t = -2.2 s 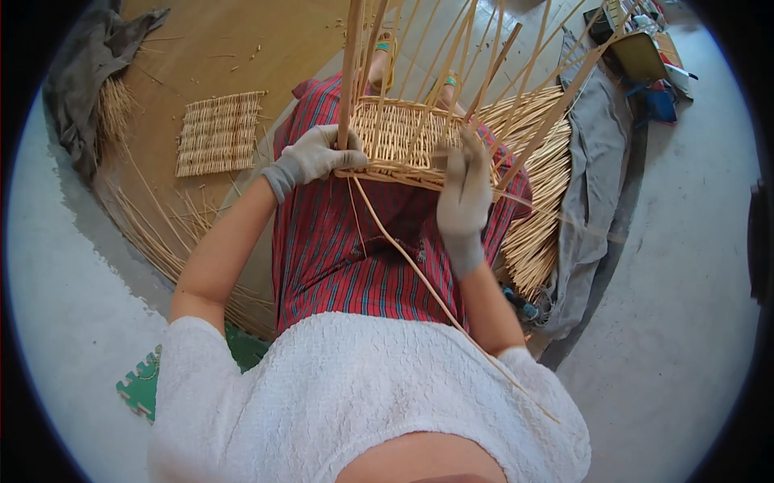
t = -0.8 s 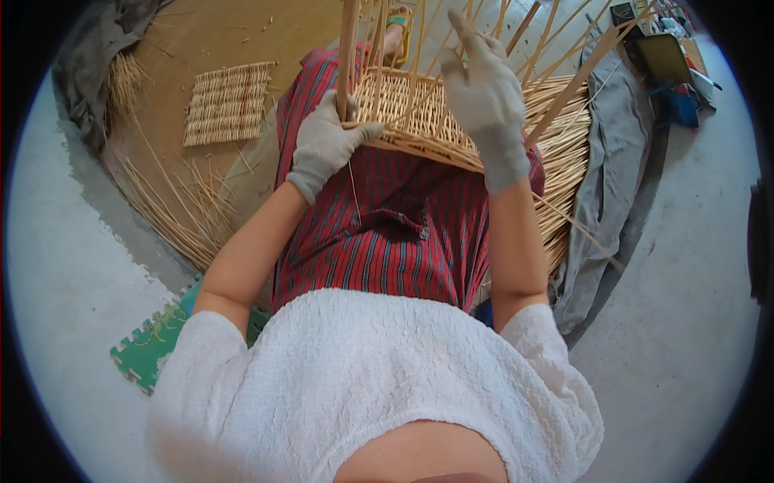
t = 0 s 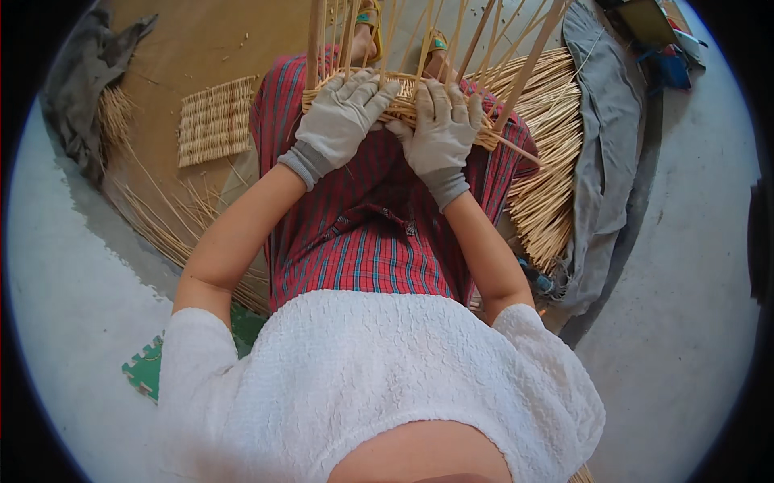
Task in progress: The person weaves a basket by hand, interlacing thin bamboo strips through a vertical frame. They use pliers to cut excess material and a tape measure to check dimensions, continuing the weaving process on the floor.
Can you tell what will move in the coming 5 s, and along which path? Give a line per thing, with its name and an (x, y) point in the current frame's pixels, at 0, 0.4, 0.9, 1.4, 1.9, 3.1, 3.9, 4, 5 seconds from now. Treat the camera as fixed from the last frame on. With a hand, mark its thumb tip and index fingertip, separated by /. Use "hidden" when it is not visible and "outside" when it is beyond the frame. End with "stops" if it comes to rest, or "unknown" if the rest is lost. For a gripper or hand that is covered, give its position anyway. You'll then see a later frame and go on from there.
red-handled cutting pliers: hidden hidden hidden hidden hidden hidden (374, 150) (373, 148) (429, 201)
long thin weaving strip: (514, 147) (514, 147) (514, 147) (514, 147) (534, 193) (535, 175) (526, 171) (526, 171) (523, 165)
left hand: (371, 113)/(395, 81) (366, 115)/(389, 88) (398, 117)/(409, 77) (399, 116)/(405, 76) (375, 142)/(384, 113) (295, 97)/(308, 88) (341, 163)/(367, 142) (343, 161)/(368, 139) (308, 125)/(328, 98)
right hand: (386, 121)/(424, 84) (388, 117)/(415, 93) (430, 135)/(467, 96) (412, 120)/(445, 99) (455, 190)/(472, 170) (442, 275)/(432, 274) (390, 180)/(390, 132) (388, 179)/(387, 131) (425, 220)/(423, 204)

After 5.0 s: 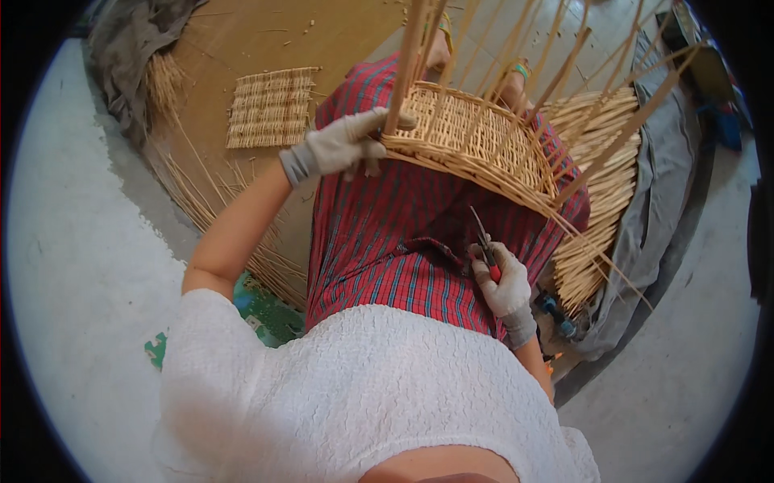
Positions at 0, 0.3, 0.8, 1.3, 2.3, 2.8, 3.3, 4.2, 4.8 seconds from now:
unfinished wicker basket with upright stakes: (469, 142) (470, 143) (466, 140) (466, 140) (466, 140) (466, 140) (451, 117) (479, 148) (475, 148)
red-handled cutting pliers: (485, 246) (463, 251) (488, 261) (514, 205) (468, 217) (543, 249) (573, 245) (573, 211) (508, 218)
long thin weaving strip: (584, 240) (592, 251) (584, 238) (520, 315) (519, 286) (243, 216) hidden hidden hidden
left hand: (380, 148)/(404, 121) (376, 155)/(396, 137) (533, 218)/(560, 202) (506, 288)/(536, 290) (517, 300)/(539, 294) (244, 195)/(227, 182) (552, 176)/(552, 152) (406, 168)/(414, 133) (468, 277)/(484, 275)
right hand: (477, 265)/(479, 247) (462, 267)/(471, 241) (484, 274)/(508, 247) (504, 231)/(545, 205) (466, 235)/(480, 216) (530, 245)/(545, 238) (562, 239)/(557, 230) (551, 216)/(556, 204) (509, 237)/(540, 210)

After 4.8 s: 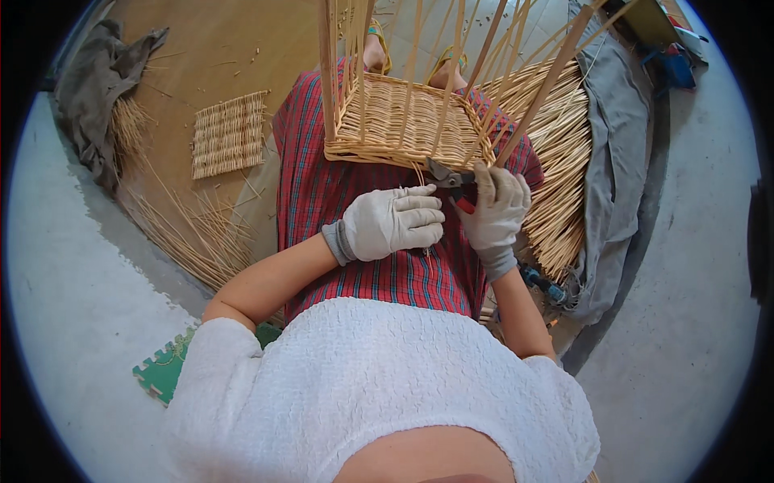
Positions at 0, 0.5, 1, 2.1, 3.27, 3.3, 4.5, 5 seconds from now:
unfinished wicker basket with upright stakes: (408, 123) (408, 123) (407, 124) (406, 124) (411, 119) (411, 119) (416, 123) (441, 118)
red-handled cutting pliers: (455, 180) (513, 216) (496, 211) (500, 164) (487, 199) (503, 197) (466, 190) (522, 199)
left hand: (425, 239)/(439, 232) (476, 171)/(494, 143) (488, 161)/(490, 136) (359, 178)/(372, 168) (427, 194)/(449, 165) (438, 190)/(458, 157) (493, 107)/(478, 108) (486, 114)/(475, 118)
right hand: (463, 200)/(481, 161) (493, 219)/(483, 210) (484, 216)/(479, 209) (476, 171)/(498, 153) (465, 201)/(474, 191) (478, 200)/(484, 193) (463, 182)/(441, 186) (491, 195)/(495, 191)

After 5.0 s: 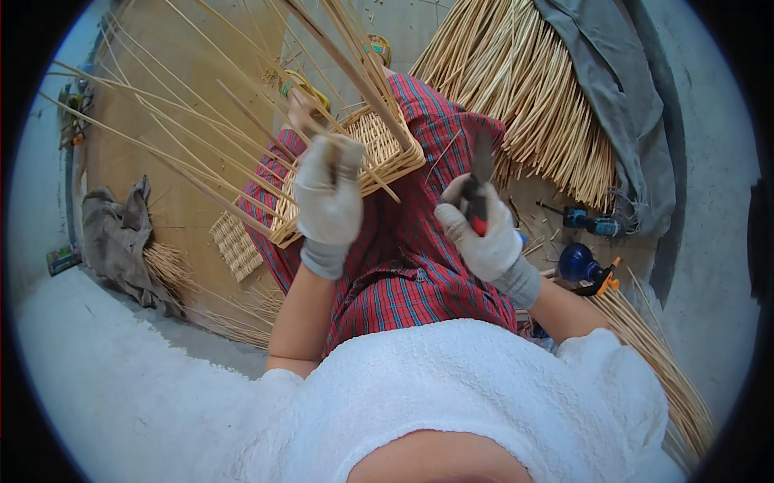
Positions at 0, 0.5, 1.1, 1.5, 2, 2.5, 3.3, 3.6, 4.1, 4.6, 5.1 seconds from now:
unfinished wicker basket with upright stakes: (351, 163) (320, 172) (372, 189) (348, 158) stops
red-handled cutting pliers: (475, 193) (520, 198) (544, 155) (436, 165) (450, 166) (442, 166) (445, 160) (418, 171) (432, 178) (424, 174) (435, 163)
short thin strip offcuts: hidden hidden hidden hidden hidden (365, 249) (397, 233) (366, 242) (362, 244) (362, 245) (354, 231)
left hand: (367, 147)/(366, 153) (397, 128)/(388, 105) (342, 271)/(341, 234) (283, 221)/(285, 210) (341, 216)/(341, 178) (400, 247)/(414, 217) (395, 212)/(401, 195) (383, 228)/(380, 216) (389, 228)/(379, 220) (392, 232)/(380, 223) (365, 214)/(361, 193)
right hand: (434, 214)/(443, 201) (512, 206)/(518, 205) (524, 149)/(526, 135) (415, 180)/(415, 149) (428, 185)/(420, 150) (443, 183)/(454, 142) (450, 176)/(449, 128) (441, 178)/(406, 146) (443, 191)/(429, 152) (437, 186)/(417, 151) (434, 187)/(432, 140)

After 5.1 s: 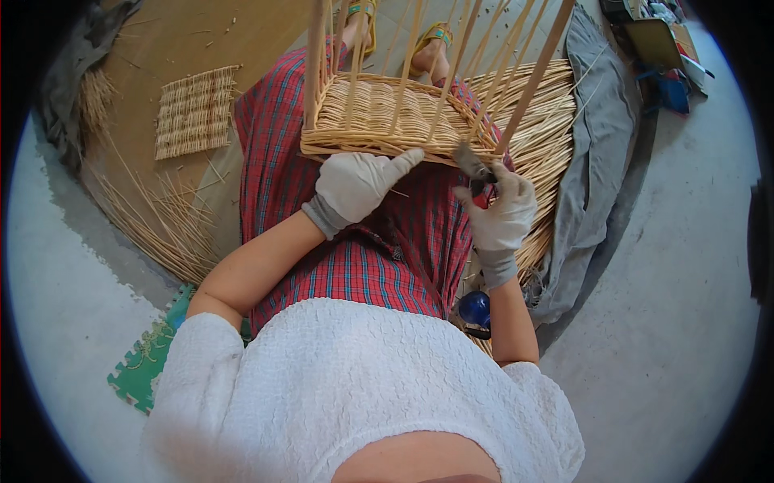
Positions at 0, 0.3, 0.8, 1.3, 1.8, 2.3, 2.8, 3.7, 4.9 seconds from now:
unfinished wicker basket with upright stakes: (399, 120) (399, 120) (399, 120) (399, 120) (399, 120) (399, 120) (382, 107) (374, 163) (328, 111)
red-handled cutting pliers: (479, 176) (425, 166) (454, 164) (384, 161) (506, 214) (494, 207) hidden hidden hidden
short thin strip offcuts: (369, 181) (347, 185) (330, 178) (302, 197) (309, 179) hidden hidden hidden hidden
left hand: (391, 173)/(404, 153) (386, 187)/(401, 173) (363, 170)/(371, 152) (328, 175)/(336, 164) (346, 171)/(342, 159) (221, 171)/(209, 147) (474, 174)/(502, 144) (349, 258)/(364, 254) (285, 158)/(315, 120)
right hand: (459, 192)/(494, 161) (423, 188)/(443, 147) (438, 178)/(470, 141) (400, 185)/(409, 149) (481, 209)/(513, 200) (473, 197)/(487, 197) (421, 239)/(425, 237) (507, 150)/(484, 140) (456, 154)/(460, 141)

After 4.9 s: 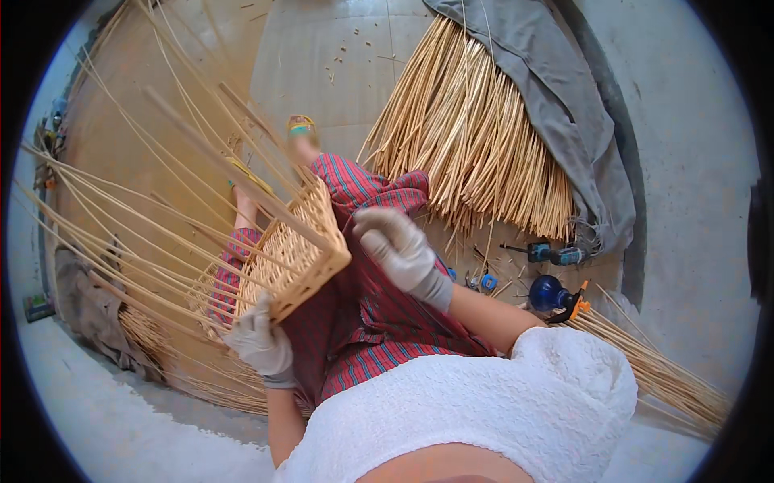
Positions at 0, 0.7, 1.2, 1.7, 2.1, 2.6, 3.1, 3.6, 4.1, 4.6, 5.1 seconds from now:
unfinished wicker basket with upright stakes: (284, 260) (302, 272) (307, 263) (305, 257) (305, 249) (324, 258) (312, 260) (308, 263) (307, 244) (279, 298) (283, 271)
handful of long bamboo strips: hidden (409, 115) (416, 115) (450, 119) (471, 113) (516, 129) (499, 215) (605, 167) (570, 94) (400, 246) (393, 300)
left hand: (270, 323)/(262, 293) (286, 318)/(286, 307) (285, 318)/(282, 309) (286, 319)/(284, 309) (286, 318)/(286, 297) (303, 316)/(317, 300) (303, 305)/(312, 289) (310, 310)/(321, 294) (311, 282)/(320, 258) (304, 341)/(285, 313) (234, 311)/(216, 292)
right hand: (366, 236)/(364, 221) (372, 122)/(414, 113) (400, 124)/(415, 122) (440, 123)/(443, 111) (463, 126)/(478, 105) (509, 166)/(511, 143) (519, 393)/(509, 357) (584, 331)/(572, 301) (577, 94)/(572, 97) (341, 347)/(325, 310) (324, 208)/(339, 156)

